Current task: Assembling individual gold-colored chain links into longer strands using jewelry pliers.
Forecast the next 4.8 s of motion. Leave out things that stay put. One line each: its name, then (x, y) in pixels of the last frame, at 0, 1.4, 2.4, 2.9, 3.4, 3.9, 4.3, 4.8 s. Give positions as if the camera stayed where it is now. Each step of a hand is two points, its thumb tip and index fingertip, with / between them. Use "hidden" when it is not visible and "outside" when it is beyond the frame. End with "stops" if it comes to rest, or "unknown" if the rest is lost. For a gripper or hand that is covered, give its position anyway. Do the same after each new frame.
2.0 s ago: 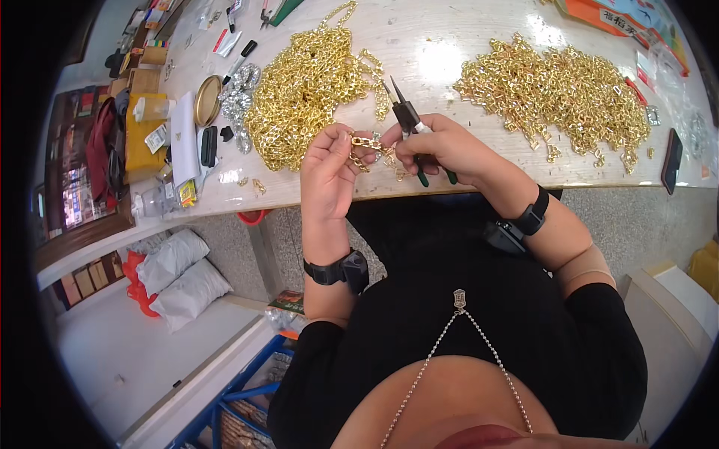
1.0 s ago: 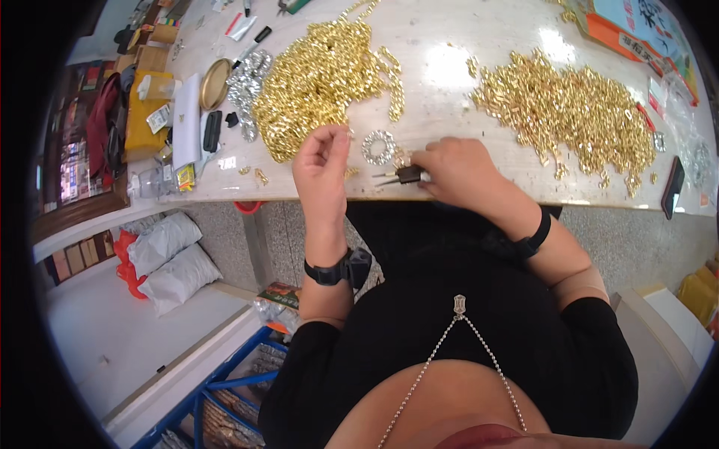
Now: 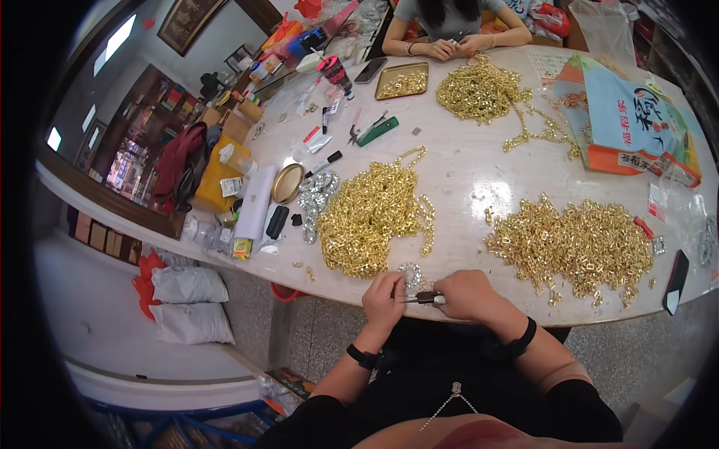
green-handled jewelry pliers: (428, 297) (453, 272) (450, 273) (447, 272) (421, 286) (420, 288) (425, 284) (426, 282)
left hand: (403, 279)/(401, 276) (427, 278)/(428, 277) (429, 275)/(430, 273) (431, 277)/(433, 271) (428, 287)/(432, 272) (426, 290)/(429, 271) (432, 293)/(431, 266) (432, 291)/(433, 274)
right hand: (442, 304)/(444, 295) (434, 288)/(436, 288) (439, 282)/(447, 275) (434, 283)/(446, 260) (416, 303)/(427, 266) (418, 302)/(428, 268) (423, 302)/(435, 264) (425, 297)/(434, 266)

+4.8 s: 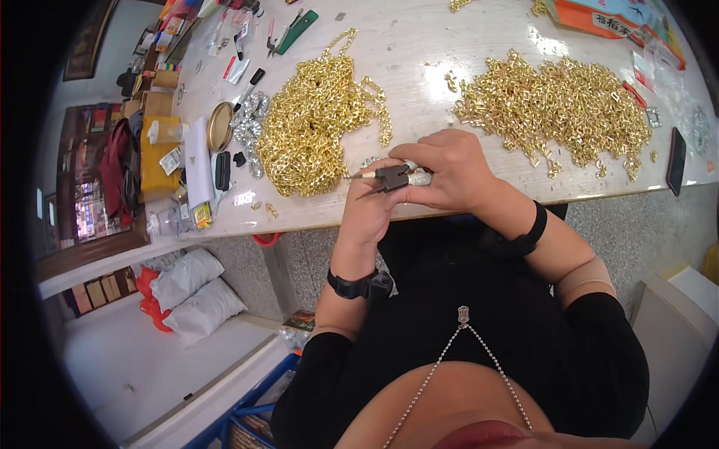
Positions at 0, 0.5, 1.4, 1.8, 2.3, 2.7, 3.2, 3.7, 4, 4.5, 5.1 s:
green-handled jewelry pliers: (394, 177) (432, 133) (434, 122) (450, 113) (444, 120) (442, 118) (396, 181) (398, 178) (399, 174) (398, 185) (410, 151)
short gold chain segment: hidden (388, 164) (399, 159) (408, 155) (408, 163) (394, 150) (378, 156) (380, 154) (381, 152) (377, 160) (380, 172)
left hand: (406, 186)/(400, 165) (379, 161)/(382, 161) (390, 168)/(394, 160) (393, 173)/(395, 164) (391, 178)/(396, 170) (369, 161)/(371, 151) (360, 155)/(358, 147) (366, 154)/(365, 147) (368, 155)/(368, 147) (361, 160)/(360, 152) (359, 163)/(359, 151)
right hand: (399, 196)/(399, 154) (405, 169)/(409, 150) (409, 160)/(413, 157) (426, 133)/(426, 137) (425, 136)/(424, 142) (422, 137)/(420, 145) (392, 198)/(388, 202) (392, 191)/(392, 203) (393, 190)/(396, 205) (393, 196)/(393, 207) (403, 176)/(392, 178)

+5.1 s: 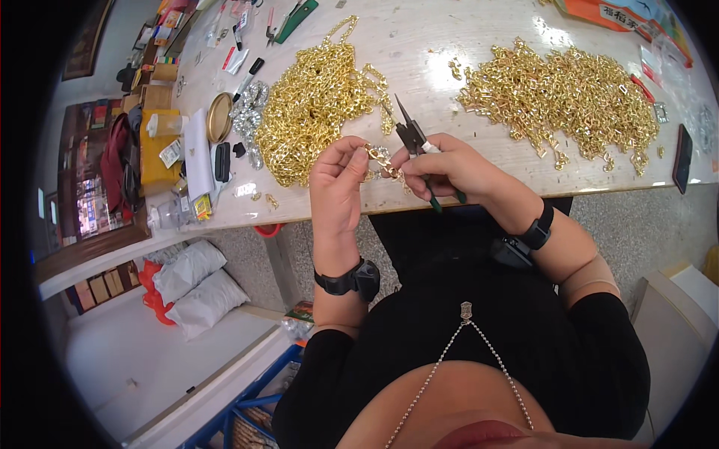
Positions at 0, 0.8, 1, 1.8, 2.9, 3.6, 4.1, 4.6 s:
green-handled jewelry pliers: (413, 139) (416, 154) (397, 160) (413, 117) (377, 173) (422, 137) (446, 106) (443, 106)
short gold chain segment: hidden hidden hidden hidden hidden (393, 150) (407, 144) (405, 143)
left hand: (360, 152)/(360, 140) (353, 148)/(349, 139) (341, 151)/(337, 144) (358, 153)/(355, 145) (377, 165)/(386, 142) (381, 157)/(386, 144) (394, 164)/(394, 155) (391, 158)/(392, 152)
right hand: (406, 165)/(394, 168) (426, 166)/(429, 156) (415, 171)/(418, 161) (399, 155)/(404, 147) (376, 189)/(361, 137) (399, 161)/(399, 138) (417, 118)/(418, 129) (419, 117)/(418, 130)

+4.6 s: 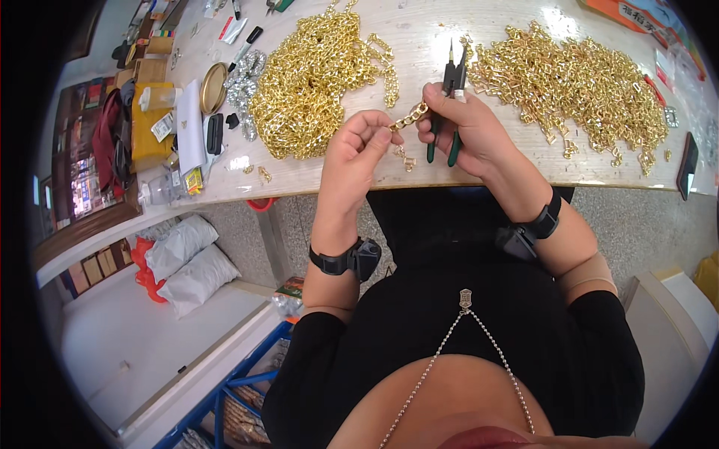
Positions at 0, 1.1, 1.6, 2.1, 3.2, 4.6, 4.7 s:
green-handled jewelry pliers: (454, 81) (399, 139) (446, 82) (392, 125) (398, 117) (390, 128) (389, 125)
short gold chain segment: (410, 117) (377, 116) hidden hidden hidden hidden hidden
left hand: (394, 132)/(396, 125) (364, 113)/(367, 111) (348, 112)/(350, 104) (323, 113)/(322, 104) (327, 117)/(323, 110) (393, 132)/(399, 111) (395, 132)/(400, 113)
right hand: (427, 90)/(425, 104) (393, 163)/(395, 173) (417, 115)/(409, 119) (410, 131)/(416, 122) (416, 128)/(422, 117) (388, 157)/(377, 106) (387, 155)/(378, 105)

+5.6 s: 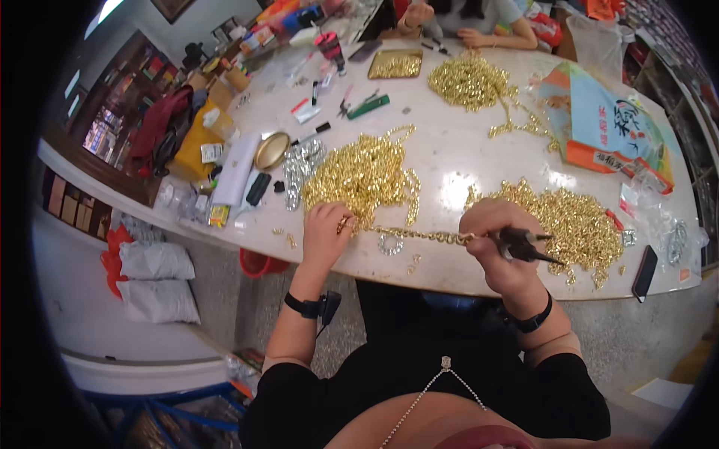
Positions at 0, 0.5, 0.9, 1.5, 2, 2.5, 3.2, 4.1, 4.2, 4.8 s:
green-handled jewelry pliers: (518, 244) (601, 182) (560, 156) (589, 125) (562, 105) (393, 150) hidden (377, 162) (382, 149) (392, 101)
long gold chain bundle: (357, 180) (331, 167) (368, 174) (357, 184) (341, 181) (344, 185) (377, 157) (354, 188) (354, 183) (375, 168)
left hand: (350, 221)/(349, 214) (231, 93)/(236, 78) (327, 131)/(329, 132) (318, 176)/(329, 148) (289, 137)/(294, 125) (312, 156)/(317, 142) (333, 175)/(330, 150) (232, 158)/(233, 150) (163, 168)/(165, 164) unknown
right hand: (467, 239)/(476, 234) (525, 177)/(524, 180) (527, 155)/(520, 160) (579, 108)/(568, 116) (555, 89)/(541, 93) (373, 170)/(375, 165) (337, 170)/(326, 175) (362, 149)/(346, 159) (367, 133)/(351, 143) (381, 79)/(367, 81)

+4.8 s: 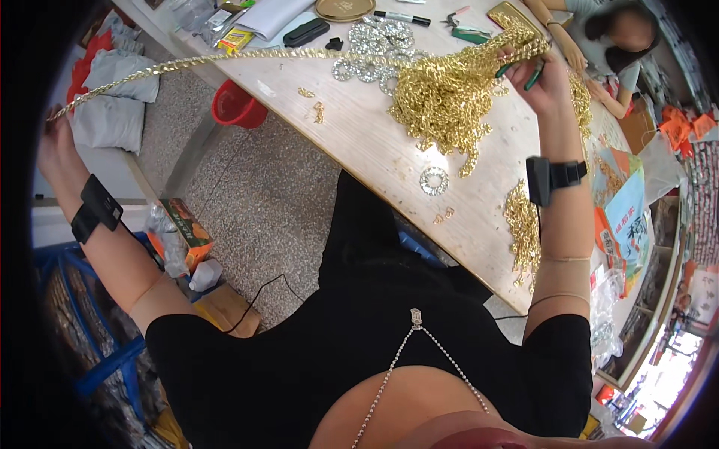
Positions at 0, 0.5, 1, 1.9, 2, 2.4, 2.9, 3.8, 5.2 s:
green-handled jewelry pliers: (530, 67) (468, 71) (455, 54) (434, 96) (449, 78) (611, 75) (594, 58) (567, 37) (508, 220)
long gold chain bundle: (447, 95) (436, 106) (433, 106) (438, 108) (438, 107) (472, 109) (496, 127) (493, 124) (485, 125)
right hand: (539, 44)/(525, 33) (458, 83)/(466, 71) (435, 66)/(450, 62) (439, 107)/(447, 96) (441, 90)/(451, 80) (638, 27)/(623, 27) unknown

